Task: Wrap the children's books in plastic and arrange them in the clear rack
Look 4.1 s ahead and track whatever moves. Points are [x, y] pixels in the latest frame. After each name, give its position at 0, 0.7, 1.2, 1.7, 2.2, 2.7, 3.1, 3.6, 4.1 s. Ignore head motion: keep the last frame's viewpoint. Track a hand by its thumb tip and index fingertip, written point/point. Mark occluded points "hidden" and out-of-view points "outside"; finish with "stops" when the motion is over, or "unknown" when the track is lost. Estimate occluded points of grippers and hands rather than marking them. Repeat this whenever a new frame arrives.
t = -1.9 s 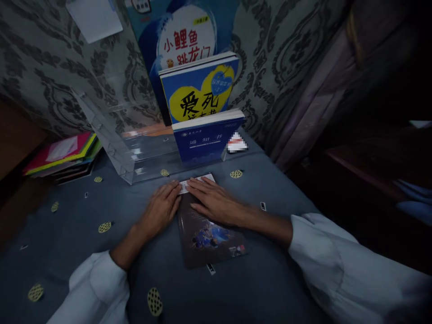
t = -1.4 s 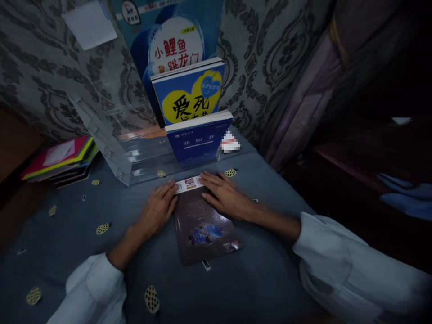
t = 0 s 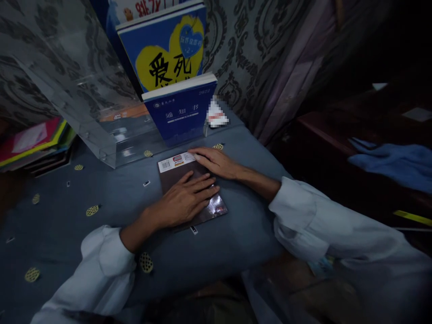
blue paperback with gold title and brown back cover: [190, 187] [189, 187] [186, 187] [184, 188] [185, 189] [190, 200] [198, 216] [187, 176] [176, 187]
left hand: [209, 202]/[219, 190] [215, 221]/[227, 207] [211, 227]/[217, 215] [175, 244]/[190, 231] [165, 231]/[186, 219] [181, 236]/[199, 231] [183, 240]/[193, 224] [141, 169]/[159, 175] [150, 164]/[152, 165]
right hand: [194, 156]/[185, 152] [192, 163]/[184, 155] [208, 199]/[192, 185] [211, 205]/[196, 190] [212, 205]/[195, 190] [215, 238]/[199, 206] [230, 259]/[211, 217] [206, 190]/[199, 187] [188, 178]/[196, 177]

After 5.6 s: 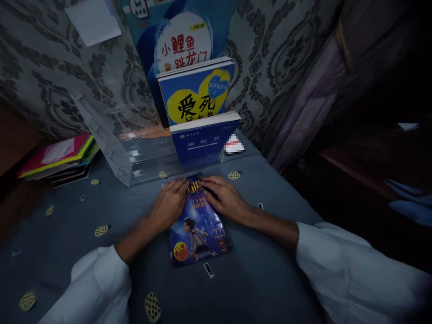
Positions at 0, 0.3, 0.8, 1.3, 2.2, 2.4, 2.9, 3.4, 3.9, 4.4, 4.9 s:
left hand: [183, 192]/[191, 183] [194, 189]/[203, 180] [197, 187]/[206, 178] [197, 191]/[209, 185] [195, 212]/[213, 205] [196, 213]/[214, 208] [199, 224]/[219, 221] [208, 242]/[228, 241] [212, 265]/[231, 258] [205, 286]/[215, 267] [174, 306]/[189, 279]
right hand: [204, 191]/[194, 185] [205, 190]/[195, 184] [206, 189]/[196, 185] [214, 204]/[201, 196] [220, 225]/[208, 217] [221, 229]/[210, 220] [228, 246]/[215, 240] [235, 265]/[222, 259] [238, 270]/[224, 267] [236, 274]/[223, 273] [229, 275]/[219, 274]

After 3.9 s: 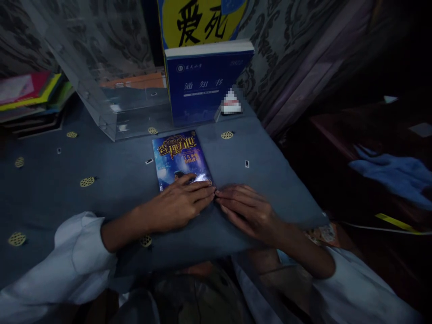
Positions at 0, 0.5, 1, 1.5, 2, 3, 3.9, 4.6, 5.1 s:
blue paperback with gold title and brown back cover: [184, 167] [181, 166] [179, 168] [179, 168] [180, 168] [161, 161] [161, 162] [157, 169] [160, 168]
left hand: [200, 205]/[217, 200] [192, 220]/[202, 207] [165, 233]/[178, 216] [152, 237]/[168, 218] [157, 205]/[169, 191] [185, 165]/[181, 154] [185, 162]/[181, 156] [168, 185]/[167, 164] [170, 204]/[175, 183]
right hand: [223, 207]/[211, 205] [220, 210]/[210, 209] [214, 211]/[206, 210] [180, 227]/[171, 224] [208, 186]/[198, 180] [209, 133]/[201, 134] [209, 138]/[197, 137] [193, 150]/[184, 146] [183, 156]/[175, 146]

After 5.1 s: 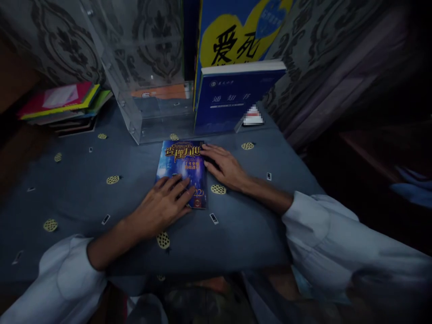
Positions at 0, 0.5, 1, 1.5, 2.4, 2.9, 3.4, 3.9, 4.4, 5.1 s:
blue paperback with gold title and brown back cover: [181, 173] [181, 172] [182, 175] [188, 180] [218, 186] [225, 157] [252, 61] [235, 85] [227, 95] [223, 100]
left hand: [190, 209]/[195, 189] [192, 206]/[196, 191] [176, 172]/[172, 153] [167, 164]/[165, 160] [202, 159]/[198, 154] [208, 165]/[206, 162] [221, 79]/[222, 59] [209, 99]/[209, 90] [202, 102]/[199, 89] [201, 105]/[194, 102]
right hand: [204, 163]/[197, 153] [200, 197]/[194, 175] [198, 214]/[193, 176] [202, 198]/[197, 171] [244, 174]/[231, 164] [250, 172]/[240, 168] [267, 82]/[265, 63] [250, 96]/[251, 73] [246, 103]/[247, 97] [253, 98]/[254, 79]

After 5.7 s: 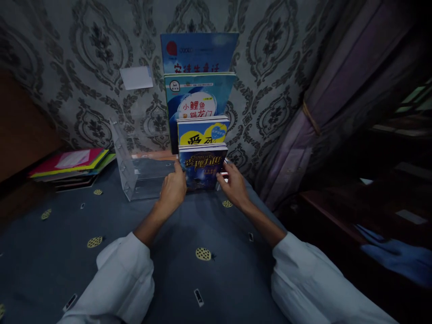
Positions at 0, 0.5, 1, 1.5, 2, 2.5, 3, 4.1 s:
left hand: [182, 173]/[179, 163] [181, 176]/[178, 160] [180, 180]/[176, 158] [178, 182]/[177, 159] [159, 184]/[167, 172] [146, 214]/[154, 210] [170, 194]/[172, 178] [181, 191]/[182, 178]
right hand: [216, 173]/[214, 163] [217, 174]/[214, 163] [218, 166]/[219, 151] [215, 168]/[213, 153] [215, 195]/[221, 177] [185, 235]/[177, 223] [214, 192]/[218, 175] [216, 186]/[215, 175]

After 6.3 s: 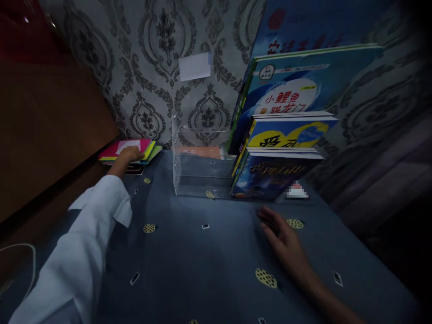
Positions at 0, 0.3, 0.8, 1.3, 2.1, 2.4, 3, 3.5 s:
thin pink book with white label: [127, 149] [127, 148] [126, 156] [125, 165] [135, 199] [135, 206] [145, 234] [203, 274]
right hand: [259, 222]/[258, 208] [259, 222]/[254, 211] [256, 222]/[248, 216] [253, 223]/[245, 218] [250, 224]/[243, 219] [247, 223]/[240, 219] [247, 227]/[239, 223] [245, 237]/[234, 230]

